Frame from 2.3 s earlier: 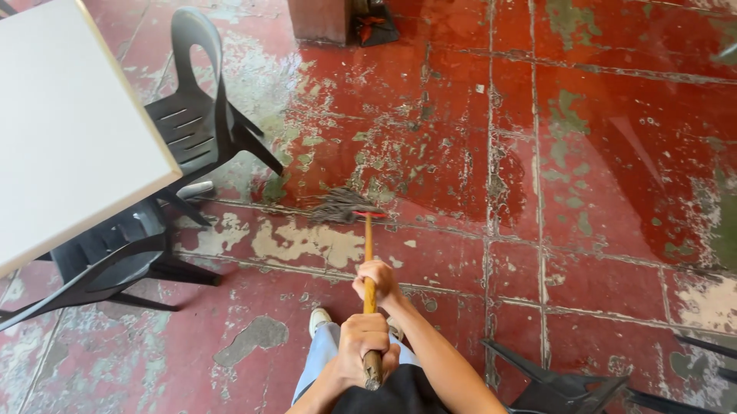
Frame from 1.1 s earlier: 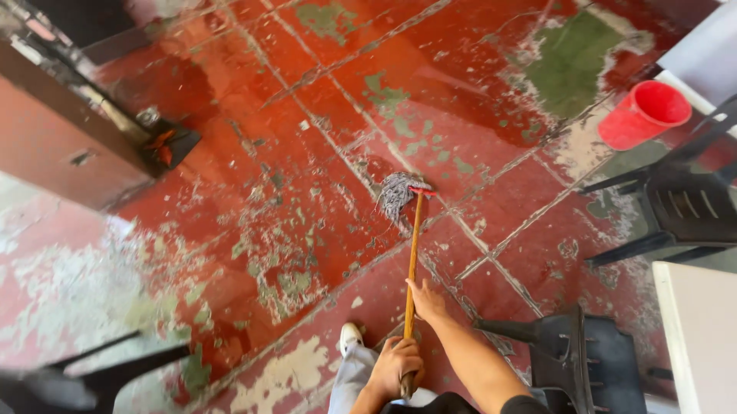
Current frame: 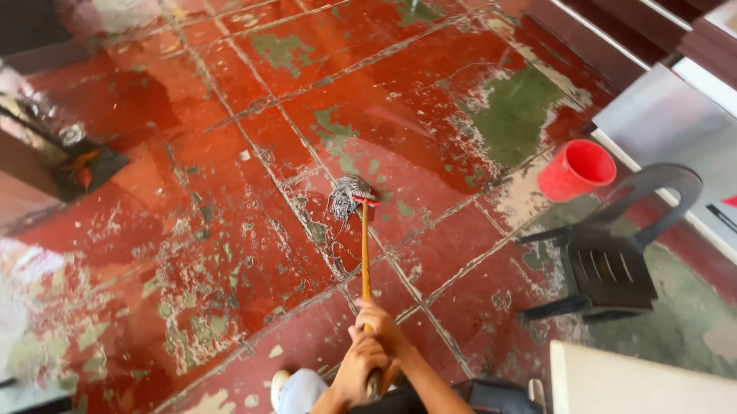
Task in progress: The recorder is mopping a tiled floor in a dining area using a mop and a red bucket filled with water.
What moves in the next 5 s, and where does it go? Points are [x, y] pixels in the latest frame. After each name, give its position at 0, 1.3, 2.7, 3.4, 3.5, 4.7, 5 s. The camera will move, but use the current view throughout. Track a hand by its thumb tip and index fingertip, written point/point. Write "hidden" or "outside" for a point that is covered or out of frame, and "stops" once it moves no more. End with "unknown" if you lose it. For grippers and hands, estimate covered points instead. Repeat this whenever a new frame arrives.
string mop with wooden handle: [365, 260] [330, 130] [353, 159] [338, 139] [333, 136] [368, 167] [408, 173]
left hand: [395, 367]/[381, 372] [350, 187]/[346, 193] [419, 211]/[415, 214] [401, 194]/[397, 199] [393, 186]/[390, 190] [407, 234]/[399, 237] [425, 234]/[418, 235]
right hand: [353, 327]/[362, 326] [329, 186]/[332, 177] [374, 213]/[381, 206] [371, 200]/[376, 194] [361, 188]/[366, 184] [374, 229]/[382, 225] [401, 222]/[409, 220]

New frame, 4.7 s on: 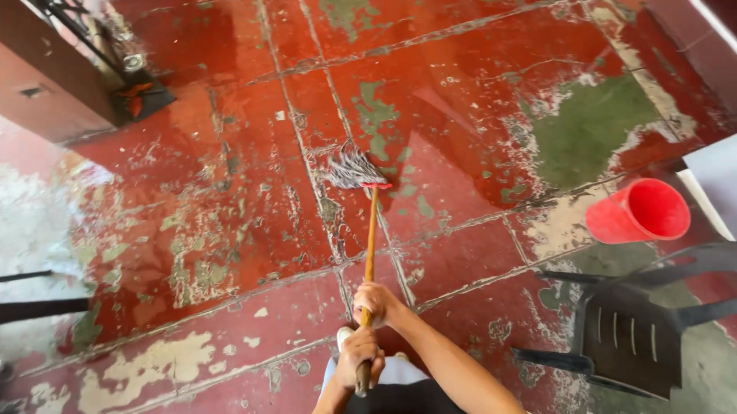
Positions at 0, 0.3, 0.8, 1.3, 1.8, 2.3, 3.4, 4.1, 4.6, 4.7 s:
string mop with wooden handle: [371, 245] [415, 267] [408, 300] [318, 331] [360, 315] [353, 306] [350, 359] [425, 374] [463, 326] [472, 304]
left hand: [383, 358]/[370, 362] [406, 363]/[395, 363] [369, 390]/[359, 386] outside outside outside outside outside outside [430, 402]/[415, 398]
right hand: [358, 316]/[368, 315] [391, 317]/[401, 319] [373, 335]/[384, 340] [263, 393]/[272, 399] [318, 370]/[325, 373] [307, 355]/[316, 353] [319, 393]/[320, 401] [374, 399]/[379, 406] [413, 349]/[417, 358] [422, 337]/[424, 345]

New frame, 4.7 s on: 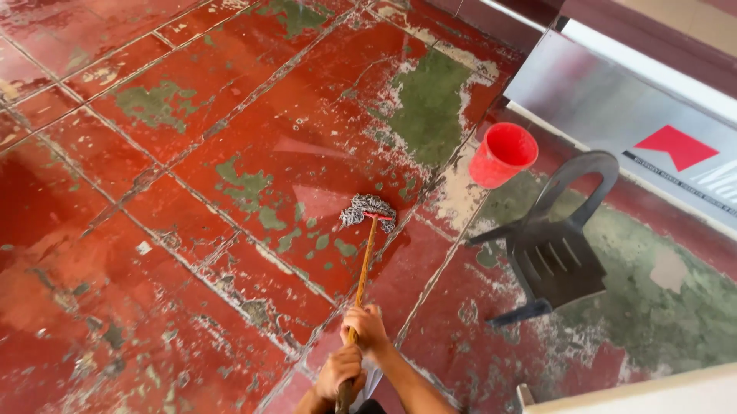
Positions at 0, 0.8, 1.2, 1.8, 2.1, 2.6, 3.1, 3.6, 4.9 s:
string mop with wooden handle: [364, 270] [391, 199] [405, 185] [370, 224] [308, 248] [297, 220] [303, 147] [298, 186] [242, 148]
left hand: [365, 371]/[350, 376] [412, 290]/[390, 291] [433, 264]/[424, 263] [385, 321]/[374, 320] [338, 340]/[327, 351] [325, 294]/[313, 308] [343, 183]/[340, 181] [338, 259]/[333, 258] [285, 197]/[285, 202]
right hand: [343, 326]/[348, 331] [376, 258]/[386, 257] [400, 239]/[408, 240] [352, 282]/[363, 283] [305, 312]/[318, 311] [301, 285]/[312, 282] [324, 179]/[317, 171] [307, 245]/[311, 240] [263, 201]/[257, 194]

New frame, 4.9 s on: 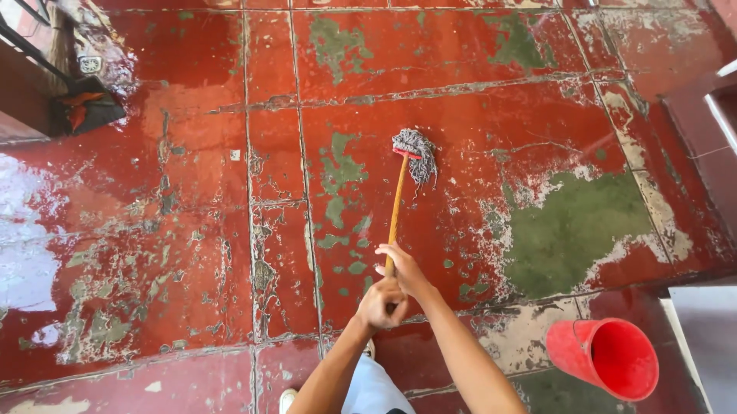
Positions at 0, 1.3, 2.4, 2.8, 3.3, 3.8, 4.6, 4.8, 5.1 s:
string mop with wooden handle: [396, 207] [344, 327] [396, 306] [465, 406] outside outside [526, 399] [501, 400] [483, 372]
left hand: [402, 301]/[398, 309] outside outside outside outside outside outside outside outside
right hand: [379, 266]/[377, 252] [323, 403]/[335, 406] [377, 349]/[388, 356] outside outside outside/[502, 413] [441, 402]/[457, 406] outside [418, 406]/outside

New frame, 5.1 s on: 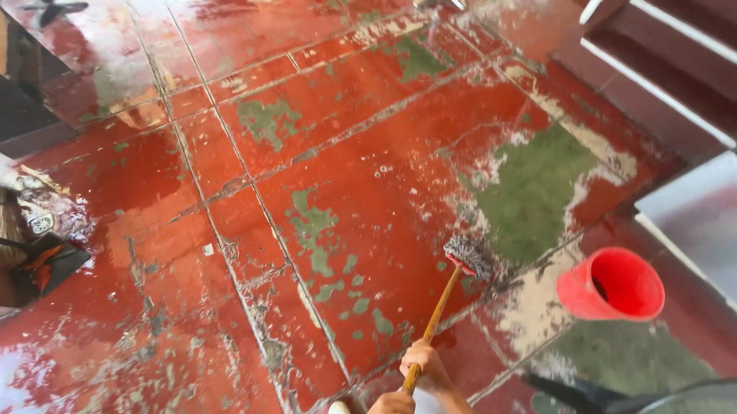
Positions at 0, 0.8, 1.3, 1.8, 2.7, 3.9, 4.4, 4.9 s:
string mop with wooden handle: [439, 308] [456, 210] [318, 211] [161, 289] [331, 177] [288, 135] [211, 154] [255, 139]
left hand: [411, 412]/[394, 406] [468, 268]/[456, 274] [357, 267]/[350, 276] [261, 316]/[259, 333] [394, 230]/[385, 235] [302, 178]/[292, 183] [281, 188]/[273, 194] [316, 162]/[308, 166]
right hand: [399, 364]/[415, 371] [435, 238]/[447, 243] [321, 249]/[331, 246] [226, 334]/[233, 324] [346, 215]/[357, 211] [288, 176]/[298, 171] [244, 204]/[249, 197] [284, 180]/[290, 171]

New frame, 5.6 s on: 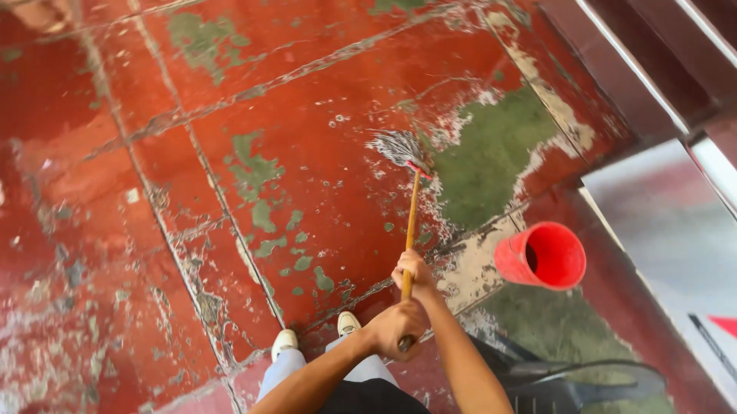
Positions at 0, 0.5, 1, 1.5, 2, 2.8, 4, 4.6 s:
string mop with wooden handle: [411, 225] [410, 273] [422, 245] [462, 201] [453, 228] [419, 298] [452, 255] [478, 297]
left hand: [412, 344]/[403, 341] outside [369, 353]/[361, 349] [441, 291]/[436, 288] [430, 337]/[415, 334] [373, 410]/[355, 405] [395, 338]/[387, 338] [410, 389]/[401, 385]
right hand: [395, 270]/[402, 274] [371, 320]/[379, 329] [380, 286]/[389, 292] [434, 237]/[435, 226] [416, 272]/[425, 275] [354, 347]/[373, 356] [382, 293]/[388, 301] [403, 332]/[409, 347]

